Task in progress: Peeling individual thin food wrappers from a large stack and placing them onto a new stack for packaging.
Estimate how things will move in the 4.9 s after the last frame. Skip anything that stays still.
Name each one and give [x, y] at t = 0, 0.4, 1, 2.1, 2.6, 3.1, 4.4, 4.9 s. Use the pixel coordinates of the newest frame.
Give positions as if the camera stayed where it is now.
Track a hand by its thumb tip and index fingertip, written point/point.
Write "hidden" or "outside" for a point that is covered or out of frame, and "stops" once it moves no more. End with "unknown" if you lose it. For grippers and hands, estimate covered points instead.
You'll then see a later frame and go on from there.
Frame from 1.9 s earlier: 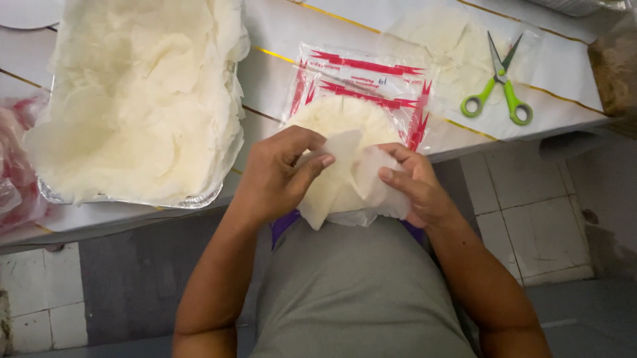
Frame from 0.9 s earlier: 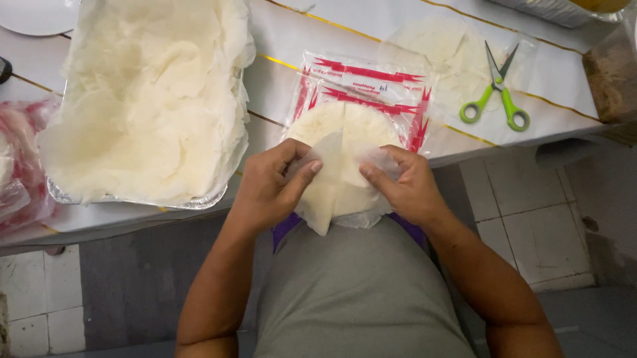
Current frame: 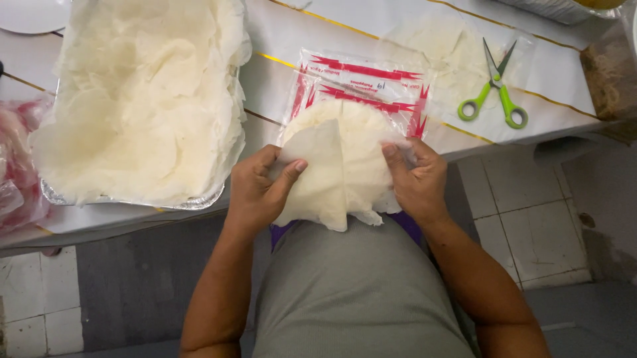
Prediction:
thin translucent round wrapper: [372, 171] [377, 169] [386, 166] [395, 166] [403, 165] [453, 155] [307, 27] [268, 44]
left hand: [303, 161]/[293, 168] [294, 159]/[287, 168] [288, 159]/[285, 168] [283, 157]/[278, 167] [278, 158]/[273, 167] [280, 157]/[270, 172] [294, 157]/[285, 168] [300, 154]/[292, 157]
right hand: [385, 137]/[382, 145] [396, 135]/[393, 144] [411, 140]/[407, 148] [429, 135]/[423, 146] [439, 134]/[432, 148] [495, 125]/[494, 130] outside outside

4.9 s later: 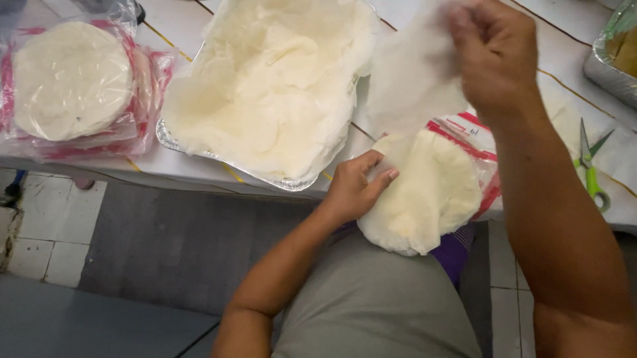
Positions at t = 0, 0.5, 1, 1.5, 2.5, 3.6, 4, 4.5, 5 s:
thin translucent round wrapper: [416, 72] [487, 86] [490, 104] [476, 111] [253, 77] hidden hidden hidden hidden
thin bunch of round cream wrappers: [406, 194] [420, 184] [419, 177] [419, 177] [419, 177] [419, 177] [418, 170] [417, 174] [409, 173]
left hand: [393, 172]/[381, 173] [408, 147]/[404, 108] [469, 182]/[452, 119] [436, 136]/[428, 130] [224, 46]/[200, 53] [277, 112]/[273, 100] [393, 238]/[393, 228] [396, 219]/[393, 209] [399, 216]/[390, 198]
right hand: [452, 10]/[438, 20] [545, 40]/[530, 44] [538, 84]/[527, 72] [529, 116]/[494, 115] [501, 164]/[476, 159] [466, 211]/[483, 192] [446, 208]/[447, 198] [452, 210]/[450, 207] [420, 223]/[432, 207]

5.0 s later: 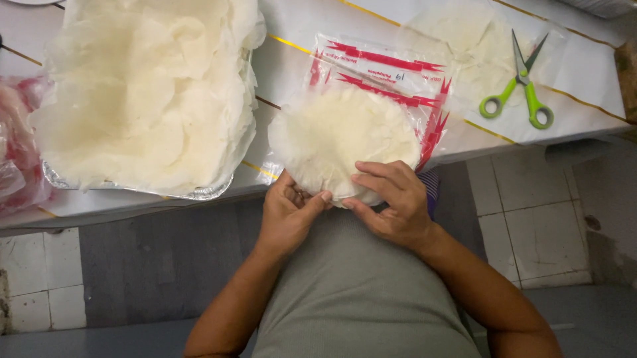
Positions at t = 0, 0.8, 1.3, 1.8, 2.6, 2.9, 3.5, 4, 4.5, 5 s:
thin bunch of round cream wrappers: [330, 144] [327, 144] [332, 155] [339, 160] [335, 159] [345, 161] [345, 167] [344, 165] [337, 165] [341, 158]
left hand: [332, 192]/[320, 175] [309, 178]/[302, 150] [319, 179]/[286, 137] [320, 160]/[314, 152] [273, 140]/[280, 146] [272, 130]/[278, 137] [285, 138]/[281, 126] [302, 178]/[280, 140] [296, 186]/[273, 148] [308, 198]/[275, 153]
right hand: [344, 198]/[352, 178] [348, 192]/[347, 178] [364, 172]/[360, 170] [369, 167]/[364, 163] [386, 166]/[389, 157] [410, 144]/[404, 131] [409, 174]/[407, 146] [405, 170]/[403, 152] [381, 204]/[387, 175] [393, 180]/[399, 166]

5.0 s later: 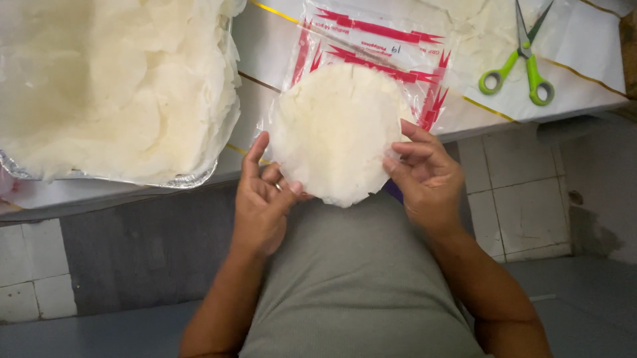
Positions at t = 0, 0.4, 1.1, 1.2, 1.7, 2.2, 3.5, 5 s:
left hand: [299, 186]/[262, 137] [304, 191]/[303, 170] [299, 183]/[291, 158] [301, 184]/[292, 155] [304, 176]/[297, 153] [297, 169]/[266, 139] [320, 193]/[301, 174] [327, 196]/[307, 180]
right hand: [389, 164]/[394, 149] [394, 162]/[401, 152] [333, 222]/[343, 198] [332, 213]/[337, 198] [351, 180]/[348, 184] [359, 169]/[355, 173] [334, 199]/[339, 177] [331, 176]/[327, 173]

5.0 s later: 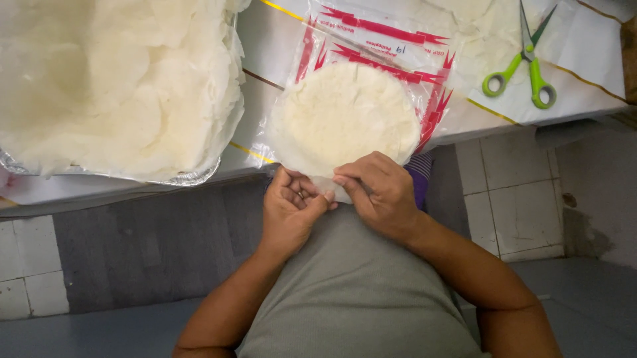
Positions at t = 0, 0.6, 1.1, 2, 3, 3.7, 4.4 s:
left hand: [331, 195]/[311, 178] [323, 184]/[322, 191] [325, 185]/[326, 190] [319, 183]/[322, 188] [317, 177]/[317, 183] [321, 180]/[322, 186] [321, 176]/[317, 180]
right hand: [337, 175]/[333, 172] [338, 176]/[335, 172] [335, 172]/[331, 171] [331, 168]/[328, 169] [327, 167]/[323, 167] [324, 163]/[322, 162] [326, 167]/[326, 170]

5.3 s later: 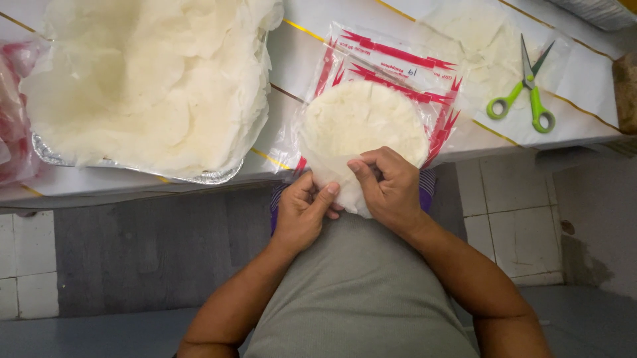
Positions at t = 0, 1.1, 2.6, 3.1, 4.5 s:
left hand: [334, 185]/[333, 191] [335, 183]/[331, 192] [327, 180]/[328, 189] [342, 189]/[337, 200] [351, 201]/[341, 210]
right hand: [353, 158]/[355, 165] [343, 155]/[347, 166] [357, 151]/[362, 164] [343, 174]/[345, 178] [358, 156]/[363, 166]

